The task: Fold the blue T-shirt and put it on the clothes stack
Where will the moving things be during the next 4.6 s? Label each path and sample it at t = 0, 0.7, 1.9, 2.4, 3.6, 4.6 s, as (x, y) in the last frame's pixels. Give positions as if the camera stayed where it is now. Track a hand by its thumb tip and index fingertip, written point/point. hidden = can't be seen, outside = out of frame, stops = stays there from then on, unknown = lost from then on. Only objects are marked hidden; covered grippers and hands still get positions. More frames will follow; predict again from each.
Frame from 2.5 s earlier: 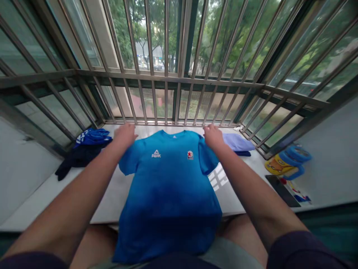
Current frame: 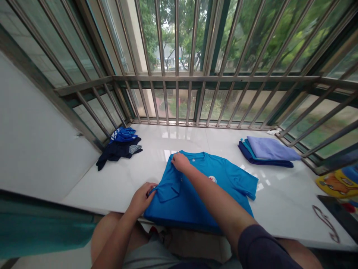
left hand: (155, 190)/(158, 186) (150, 194)/(157, 191) (171, 173)/(168, 163) (170, 173)/(168, 163) (214, 166)/(218, 164) (168, 156)/(166, 154)
right hand: (172, 161)/(174, 160) (169, 184)/(167, 176) (248, 176)/(259, 178) (239, 171)/(240, 170) (240, 195)/(238, 193) (223, 158)/(220, 154)

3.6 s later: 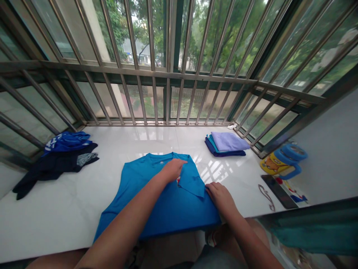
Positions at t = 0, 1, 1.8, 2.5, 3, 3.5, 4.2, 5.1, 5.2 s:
bright blue T-shirt: (163, 196) (162, 194) (161, 194) (161, 193) (159, 202) (162, 204) (161, 204) (164, 201) (164, 201)
left hand: (181, 166)/(186, 162) (132, 162)/(130, 160) (125, 176)/(124, 174) (138, 165)/(135, 164) (124, 179)/(130, 179) (126, 180)/(128, 178) (127, 181)/(124, 180) (117, 208)/(123, 200) (123, 199)/(129, 191)
right hand: (206, 189)/(204, 188) (190, 156)/(188, 152) (195, 161)/(195, 160) (177, 154)/(177, 153) (189, 175)/(188, 174) (197, 173)/(199, 170) (197, 173)/(194, 171) (203, 196)/(201, 188) (199, 192)/(197, 183)

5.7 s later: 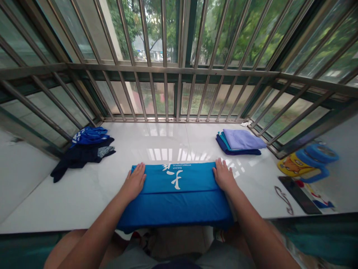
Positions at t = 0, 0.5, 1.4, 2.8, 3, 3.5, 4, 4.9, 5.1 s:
bright blue T-shirt: (176, 194) (175, 193) (178, 202) (175, 185) (174, 186) (175, 201) (176, 190) (188, 196) (184, 196)
left hand: (143, 174)/(145, 165) (141, 163)/(139, 163) (135, 221)/(142, 206) (132, 186)/(136, 185) (125, 195)/(131, 188) (113, 232)/(125, 224) (132, 195)/(128, 193) (155, 203)/(160, 205) (160, 212)/(160, 203)
right hand: (214, 167)/(215, 160) (209, 164)/(208, 162) (226, 204)/(214, 192) (220, 188)/(214, 185) (222, 196)/(217, 191) (239, 227)/(224, 217) (221, 191)/(226, 191) (216, 175)/(216, 172) (180, 189)/(176, 185)

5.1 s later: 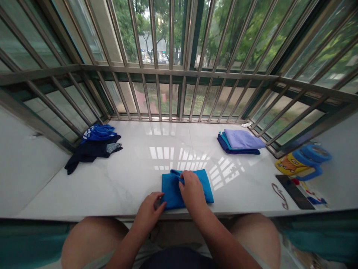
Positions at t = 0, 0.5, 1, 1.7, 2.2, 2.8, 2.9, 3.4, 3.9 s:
bright blue T-shirt: (187, 188) (186, 188) (207, 189) (189, 186) (190, 190) (191, 191) (190, 193) (189, 184) (200, 185)
left hand: (166, 202)/(165, 195) (162, 205)/(161, 203) (164, 201)/(174, 193) (147, 201)/(143, 202) (141, 211)/(142, 211) (137, 212)/(138, 217) (137, 213)/(138, 217) (147, 193)/(140, 198) (156, 196)/(156, 195)
right hand: (184, 182)/(180, 179) (199, 166)/(202, 167) (251, 186)/(254, 186) (230, 189)/(230, 185) (240, 200)/(235, 196) (241, 199)/(244, 198) (242, 202)/(242, 199) (233, 185)/(237, 189) unknown

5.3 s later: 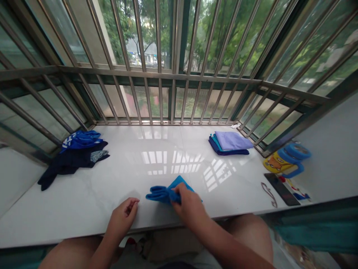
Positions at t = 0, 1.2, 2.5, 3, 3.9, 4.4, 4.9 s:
bright blue T-shirt: hidden (235, 137) (240, 142) stops
dark navy garment with gray patterned patch: (73, 161) (73, 161) hidden (156, 220) (162, 227) (175, 243) outside

